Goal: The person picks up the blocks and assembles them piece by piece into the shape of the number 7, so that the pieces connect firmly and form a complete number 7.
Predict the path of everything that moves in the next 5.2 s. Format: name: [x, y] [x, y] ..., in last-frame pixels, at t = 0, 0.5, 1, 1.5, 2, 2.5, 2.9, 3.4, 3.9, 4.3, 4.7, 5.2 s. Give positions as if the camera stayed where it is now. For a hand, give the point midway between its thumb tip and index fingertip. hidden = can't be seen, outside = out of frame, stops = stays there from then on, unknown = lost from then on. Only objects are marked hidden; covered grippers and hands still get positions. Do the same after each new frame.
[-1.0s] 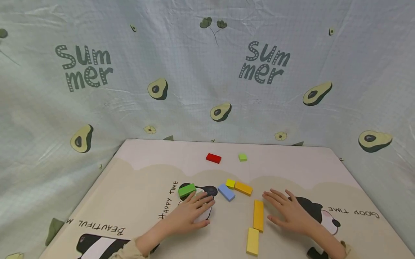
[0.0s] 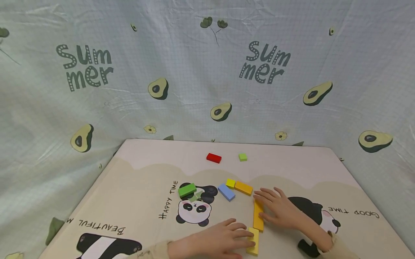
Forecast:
short orange block: [243, 189] [243, 189] [243, 189] [243, 188] [243, 189] [243, 189] [247, 187] [252, 186] [258, 188] stops
right hand: [253, 206] [247, 198] [243, 193] [241, 190] [241, 189] [242, 188] [244, 189] [248, 189] [254, 190] [254, 190] [255, 191] [258, 191]

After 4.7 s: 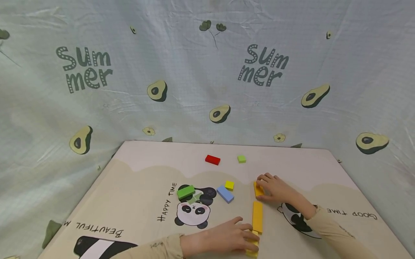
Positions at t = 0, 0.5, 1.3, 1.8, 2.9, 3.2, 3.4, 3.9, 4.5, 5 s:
light yellow rectangular block: [253, 244] [253, 244] [252, 245] [252, 245] [251, 239] [248, 230] [246, 224] [244, 200] [246, 182] [253, 177]
left hand: [251, 252] [253, 249] [253, 249] [253, 247] [249, 239] [246, 230] [243, 224] [241, 201] [244, 181] [255, 172]
right hand: [254, 193] [257, 193] [260, 194] [261, 195] stops

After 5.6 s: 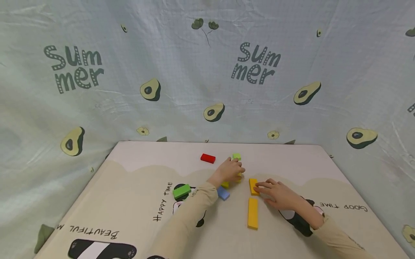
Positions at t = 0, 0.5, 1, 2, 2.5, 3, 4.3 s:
light yellow rectangular block: [239, 176] [238, 175] [244, 172] [253, 172] stops
left hand: [240, 175] [234, 178] [240, 176] [248, 177] [248, 177] [247, 182] [237, 182]

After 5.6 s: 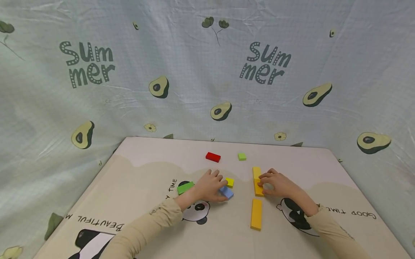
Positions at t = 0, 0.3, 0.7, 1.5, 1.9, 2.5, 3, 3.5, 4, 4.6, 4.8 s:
light blue block: [226, 192] [227, 192] [227, 193] [227, 192] [227, 188] [234, 178] [246, 170] [255, 167] [258, 164] [257, 162] [256, 160]
left hand: [224, 192] [225, 194] [226, 194] [228, 192] [228, 187] [233, 179] [245, 170] [254, 166] stops

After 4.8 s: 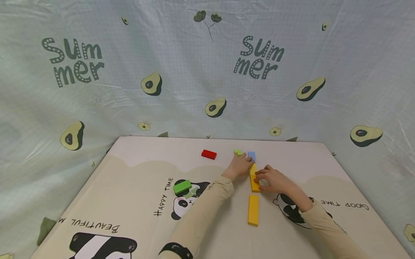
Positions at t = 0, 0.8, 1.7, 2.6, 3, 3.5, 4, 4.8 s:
long orange block: [254, 210] [254, 210] [254, 210] [254, 210] [252, 211] [252, 210] [254, 209] [269, 187]
right hand: [254, 185] [253, 185] [254, 186] [250, 205] [247, 211] [246, 214] [247, 212] [264, 189]

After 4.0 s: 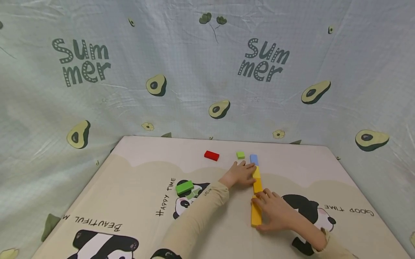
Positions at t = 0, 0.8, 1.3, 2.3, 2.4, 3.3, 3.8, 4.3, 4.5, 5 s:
long orange block: [256, 212] [272, 190] [273, 170] [256, 145] [256, 145] [252, 147] [251, 147] [251, 147] [251, 147] [251, 150]
right hand: [250, 214] [267, 191] [270, 172] [253, 146] [253, 146] [246, 148] [248, 146] [246, 146] [246, 146] [246, 150]

